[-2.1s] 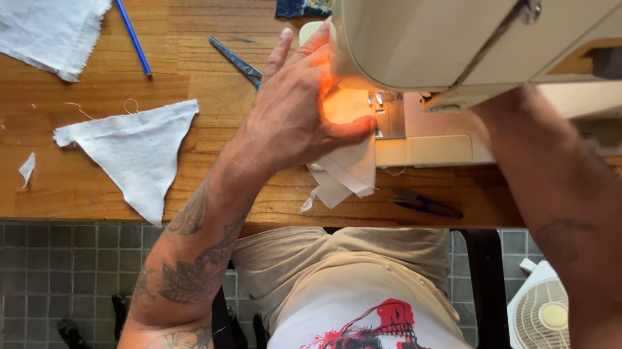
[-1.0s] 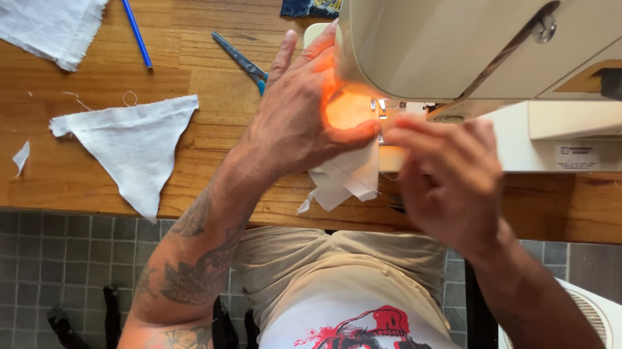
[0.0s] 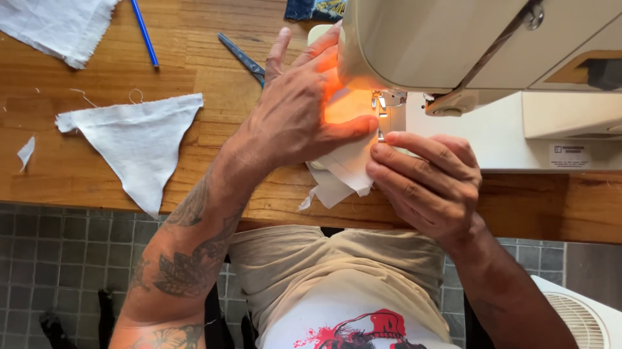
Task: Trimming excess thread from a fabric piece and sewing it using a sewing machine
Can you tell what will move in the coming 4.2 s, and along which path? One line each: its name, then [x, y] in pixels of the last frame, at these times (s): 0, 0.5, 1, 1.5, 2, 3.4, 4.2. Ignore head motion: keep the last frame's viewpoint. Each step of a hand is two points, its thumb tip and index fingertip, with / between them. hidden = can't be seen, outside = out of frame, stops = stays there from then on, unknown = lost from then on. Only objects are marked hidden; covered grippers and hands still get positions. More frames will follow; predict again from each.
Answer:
white fabric piece: [354, 114] [358, 128] [361, 129] [362, 124] [361, 120] [341, 103] [363, 123]
left hand: [371, 124]/[375, 82] [349, 95]/[366, 82] [350, 96]/[369, 71] [353, 90]/[366, 71] [354, 81]/[378, 43] [378, 166]/[375, 169] [350, 102]/[356, 94]
right hand: [381, 165]/[368, 168] [388, 171]/[366, 169] [390, 172]/[371, 168] [390, 167]/[373, 164] [373, 167]/[369, 158] [381, 166]/[377, 151] [371, 174]/[373, 162]

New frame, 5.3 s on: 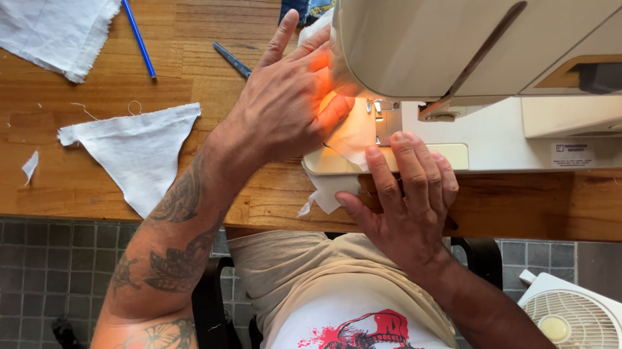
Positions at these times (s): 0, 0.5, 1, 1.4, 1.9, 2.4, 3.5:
white fabric piece: [356, 121] [354, 118] [347, 114] [341, 100] [337, 95] [330, 89] [353, 92]
left hand: [344, 92]/[365, 68] [346, 84]/[365, 58] [340, 77]/[359, 44] [350, 102]/[370, 42] [352, 96]/[368, 38] [357, 104]/[369, 28] [360, 94]/[363, 43]
right hand: [340, 197]/[372, 152] [339, 190]/[374, 143] [334, 189]/[372, 131] [336, 190]/[370, 136] [328, 186]/[373, 131] [328, 199]/[383, 139] [355, 195]/[385, 153]

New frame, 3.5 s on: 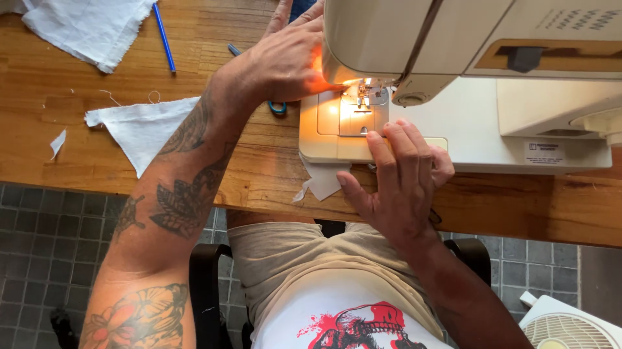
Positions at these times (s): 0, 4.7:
white fabric piece: [348, 87] [274, 53]
dark blue thread snips: [433, 215] [403, 197]
left hand: [353, 88]/[359, 45] [311, 108]/[308, 99]
right hand: [341, 172]/[371, 138] [403, 205]/[418, 182]

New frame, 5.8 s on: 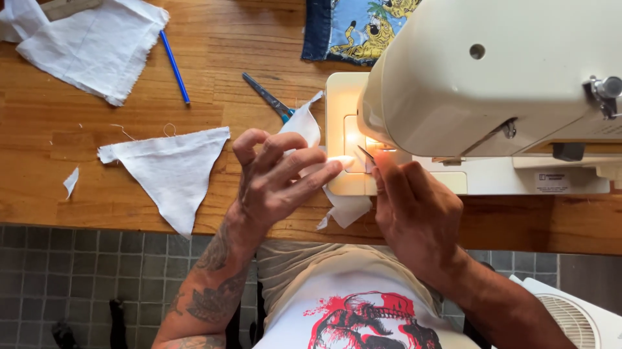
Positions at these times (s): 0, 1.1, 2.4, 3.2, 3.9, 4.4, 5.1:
white fabric piece: [305, 128] [347, 250] [396, 258] [404, 299] [383, 267] [385, 257] [384, 259]
dark blue thread snips: [370, 158] [417, 272] stops
left hand: [335, 157]/[339, 161] [334, 316]/[330, 262] [306, 261]/[357, 246] [362, 293]/[360, 285] [374, 272]/[374, 268] [379, 263]/[378, 255] [381, 257]/[378, 244]
right hand: [383, 169]/[377, 160] [361, 236]/[354, 229] [417, 251]/[414, 227] [483, 314]/[453, 272] [396, 261]/[403, 249] [387, 257]/[390, 257] [388, 256]/[390, 250]

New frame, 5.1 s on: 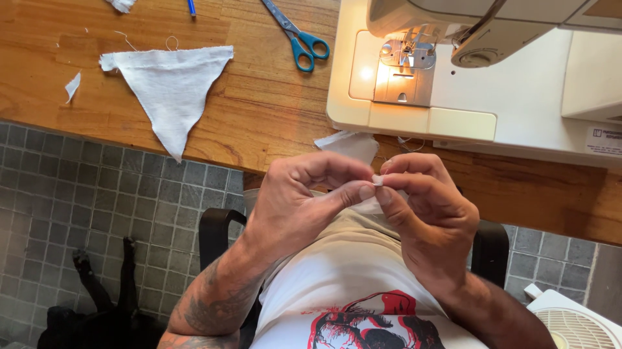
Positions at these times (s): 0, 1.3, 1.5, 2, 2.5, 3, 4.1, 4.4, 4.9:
white fabric piece: [375, 194] [362, 209] [361, 212] [378, 200] [356, 201] [328, 208] [318, 225] [326, 227] [369, 200]
dark blue thread snips: [402, 176] [402, 176] [402, 176] [402, 176] [402, 176] [410, 201] [338, 244] [340, 245] [404, 247]
left hand: [372, 189]/[371, 177] [362, 201]/[363, 174] [362, 198]/[364, 189] [365, 210]/[354, 186] [346, 192]/[344, 188] [334, 193]/[337, 194] [327, 212]/[339, 201] [333, 209]/[342, 198] [371, 185]/[372, 174]
right hand: [381, 192]/[384, 184] [375, 198]/[373, 199] [371, 198]/[369, 202] [375, 213]/[392, 185] [399, 188]/[404, 182] [431, 195]/[427, 187] [386, 231]/[405, 258] [395, 227]/[389, 245] [386, 197]/[396, 189]

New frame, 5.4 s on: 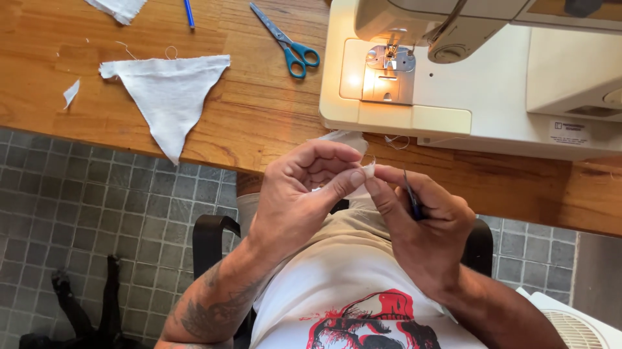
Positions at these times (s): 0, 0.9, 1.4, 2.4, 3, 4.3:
white fabric piece: [364, 180] [357, 194] [365, 190] [366, 187] [369, 190] [369, 196]
dark blue thread snips: [413, 199] [372, 184] [377, 177] [388, 181] [382, 184] [381, 182]
left hand: [361, 177]/[356, 160] [359, 177]/[344, 159] [367, 172]/[354, 158] [367, 173]/[356, 154] [369, 177]/[356, 158] [371, 184]/[365, 171]
right hand: [374, 183]/[377, 173] [382, 190]/[381, 218] [389, 183]/[387, 212] [398, 186]/[390, 214] [393, 192]/[389, 211] [391, 194]/[389, 207]

